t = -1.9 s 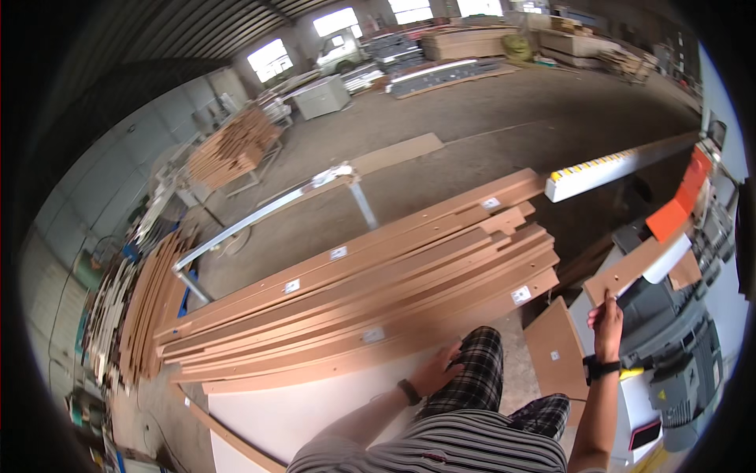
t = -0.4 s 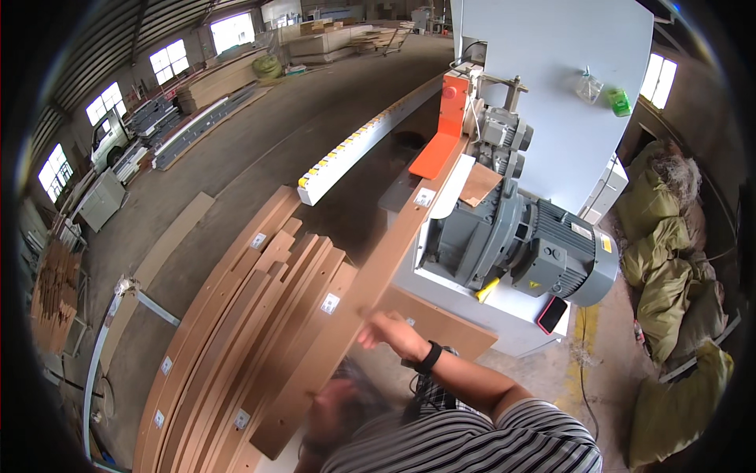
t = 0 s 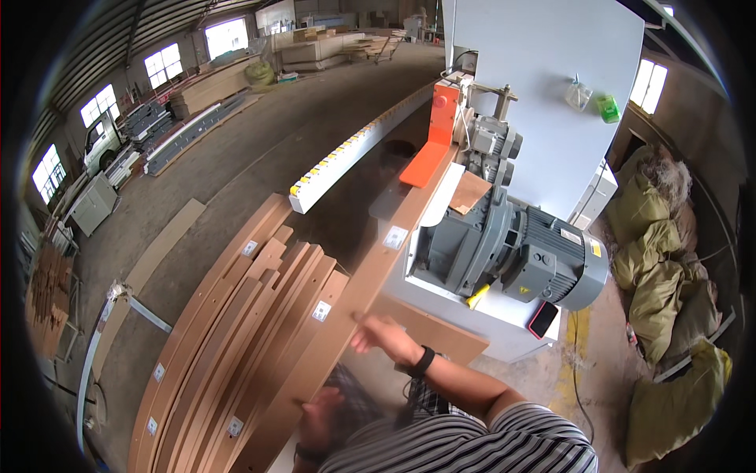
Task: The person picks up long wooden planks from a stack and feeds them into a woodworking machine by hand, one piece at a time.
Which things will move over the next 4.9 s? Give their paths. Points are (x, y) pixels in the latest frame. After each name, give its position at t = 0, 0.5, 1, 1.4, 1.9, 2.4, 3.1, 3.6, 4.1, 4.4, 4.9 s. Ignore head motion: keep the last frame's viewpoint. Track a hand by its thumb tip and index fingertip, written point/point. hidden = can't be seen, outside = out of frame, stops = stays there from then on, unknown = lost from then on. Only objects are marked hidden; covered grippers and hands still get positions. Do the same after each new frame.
long brown wooden plank: (338, 331) (328, 345) (245, 384) (177, 413) (175, 397) (195, 363) stops
left hand: (300, 402)/(331, 389) (287, 402)/(318, 389) (187, 456)/(188, 448) (169, 432)/(172, 434) (187, 400)/(176, 399) (182, 400)/(170, 399) (206, 410)/(181, 409) stops
right hand: (360, 312)/(354, 331) (369, 303)/(360, 323) (354, 255)/(347, 260) (307, 349)/(302, 353) (376, 340)/(375, 345) (427, 361)/(428, 354) (421, 372)/(423, 360) (417, 372)/(419, 360) (417, 376)/(423, 361) stops

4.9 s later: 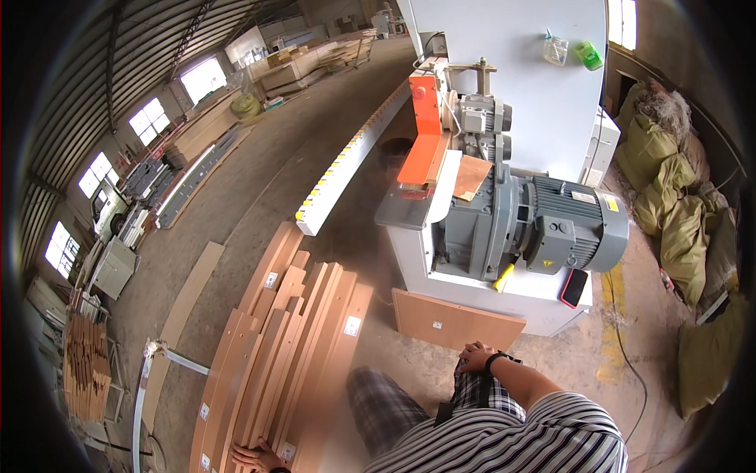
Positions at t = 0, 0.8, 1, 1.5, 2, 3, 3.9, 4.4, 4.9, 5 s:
long brown wooden plank: (439, 160) (416, 196) (416, 209) (402, 241) (381, 294) (368, 321) (366, 331) (374, 316) (301, 420) (281, 442)
left hand: (257, 439)/(232, 445) (255, 438)/(232, 444) (261, 436)/(235, 443) (331, 406)/(325, 398) (377, 403)/(375, 387) (342, 413)/(371, 403) (325, 431)/(341, 412) (307, 466)/(317, 452) outside outside
right hand: (458, 372)/(459, 356) (414, 230)/(415, 249) (404, 246)/(404, 267) (391, 287)/(390, 309) (375, 331)/(378, 361) (379, 320)/(375, 353) (384, 311)/(380, 341) (384, 301)/(378, 315) (359, 323)/(347, 325) (370, 289)/(357, 291)

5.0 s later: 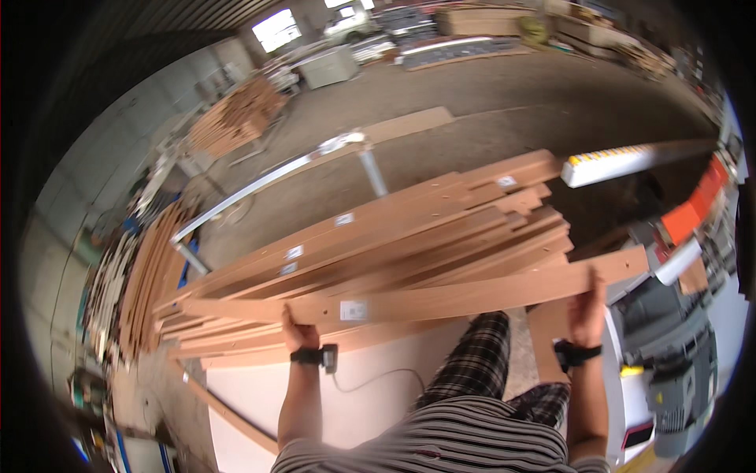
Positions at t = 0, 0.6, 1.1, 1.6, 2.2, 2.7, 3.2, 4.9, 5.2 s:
long brown wooden plank: (402, 305) (329, 247) (429, 241) stops
long brown wooden plank: hidden hidden hidden hidden hidden hidden hidden (667, 250) (652, 257)
left hand: (288, 306)/(296, 297) (314, 257)/(319, 261) (363, 273)/(347, 257) (351, 271)/(336, 259) (333, 282)/(327, 265) (351, 276)/(341, 259) (350, 273)/(339, 256) (350, 275)/(333, 260) (345, 271)/(333, 259)
right hand: (593, 275)/(581, 264) (542, 293)/(532, 293) (559, 367)/(561, 368) (535, 396)/(542, 388) (533, 390)/(541, 381) (540, 391)/(545, 382) (536, 394)/(543, 386) (652, 279)/(638, 287) (631, 276)/(616, 293)

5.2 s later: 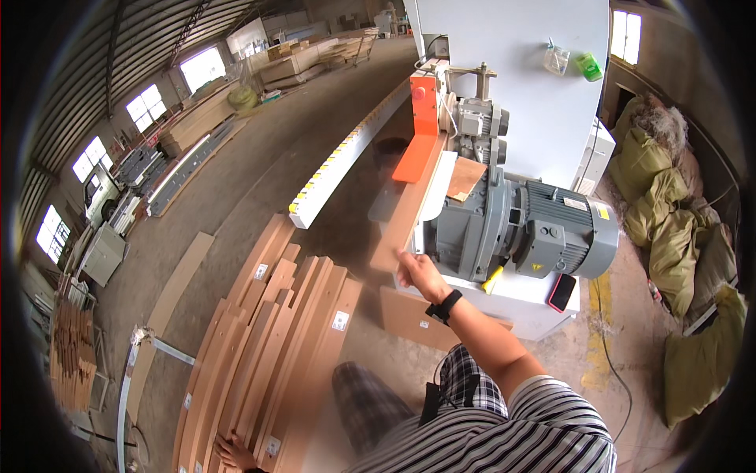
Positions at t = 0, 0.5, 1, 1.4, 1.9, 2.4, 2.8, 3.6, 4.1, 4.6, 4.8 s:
long brown wooden plank: (405, 216) (394, 248) (378, 286) (364, 311) (358, 330) (359, 330) (358, 331) (360, 329) (284, 395) (215, 408) (211, 419)
left hand: (233, 435)/(217, 434) (335, 405)/(336, 397) (371, 406)/(375, 398) (358, 408)/(367, 394) (323, 415)/(354, 402) (320, 419)/(348, 402) (324, 418)/(351, 401) (326, 418)/(348, 394) outside/(215, 470) (201, 440)/(209, 439) (214, 443)/(217, 443)
right hand: (400, 248)/(402, 271) (393, 270)/(392, 289) (373, 310)/(381, 328) (365, 335)/(365, 362) (375, 315)/(375, 341) (375, 311)/(374, 334) (376, 311)/(374, 331) (379, 314)/(376, 331) (364, 271)/(355, 278) (350, 336)/(342, 341) (373, 337)/(368, 343)

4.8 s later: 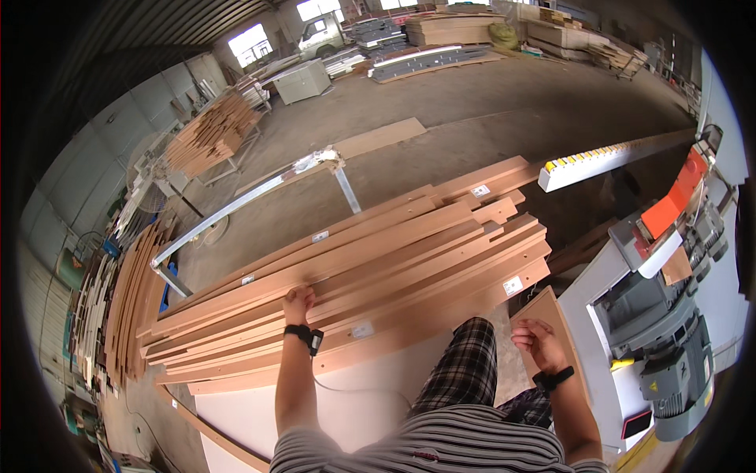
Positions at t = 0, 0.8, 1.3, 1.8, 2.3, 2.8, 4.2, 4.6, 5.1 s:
long brown wooden plank: (331, 263) (455, 214) stops
shorter brown wooden plank: hidden hidden hidden hidden hidden hidden (626, 261) (603, 273) (582, 284)
left hand: (309, 280)/(311, 282) (324, 290)/(319, 282) (404, 331)/(396, 326) (410, 330)/(402, 324) (415, 324)/(409, 318) (411, 325)/(407, 319) (383, 345)/(386, 339) (428, 339)/(431, 335) (494, 368)/(502, 359)
right hand: (534, 320)/(524, 321) (593, 409)/(591, 413) (628, 419)/(629, 436) (630, 419)/(631, 437) (611, 431)/(614, 443) (560, 374)/(558, 374) (606, 280)/(586, 295) (591, 290)/(574, 306) (565, 307)/(546, 322)

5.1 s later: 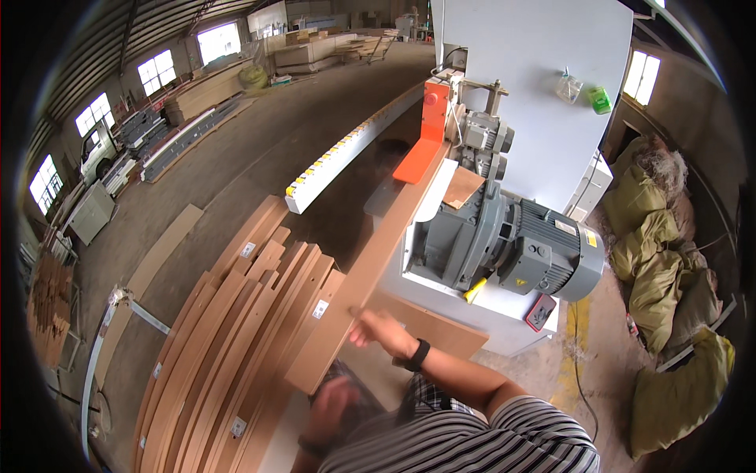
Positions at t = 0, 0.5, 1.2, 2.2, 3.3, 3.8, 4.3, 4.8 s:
shorter brown wooden plank: (369, 272) (362, 275) (317, 367) (361, 362) (192, 395) (220, 357) stops
brown wooden plank: hidden hidden hidden hidden hidden (412, 197) (406, 212) (389, 240)
left hand: (344, 392)/(346, 380) (269, 396)/(300, 377) (213, 424)/(221, 420) (253, 434)/(242, 422) (186, 411)/(196, 411) (229, 411)/(219, 406) (298, 414)/(288, 405) (312, 403)/(305, 395)
right hand: (357, 305)/(353, 327) (336, 316)/(331, 329) (323, 323)/(308, 319) (371, 341)/(362, 336) (377, 336)/(370, 334) (396, 306)/(391, 313) (393, 243)/(394, 257) (367, 292)/(366, 309)

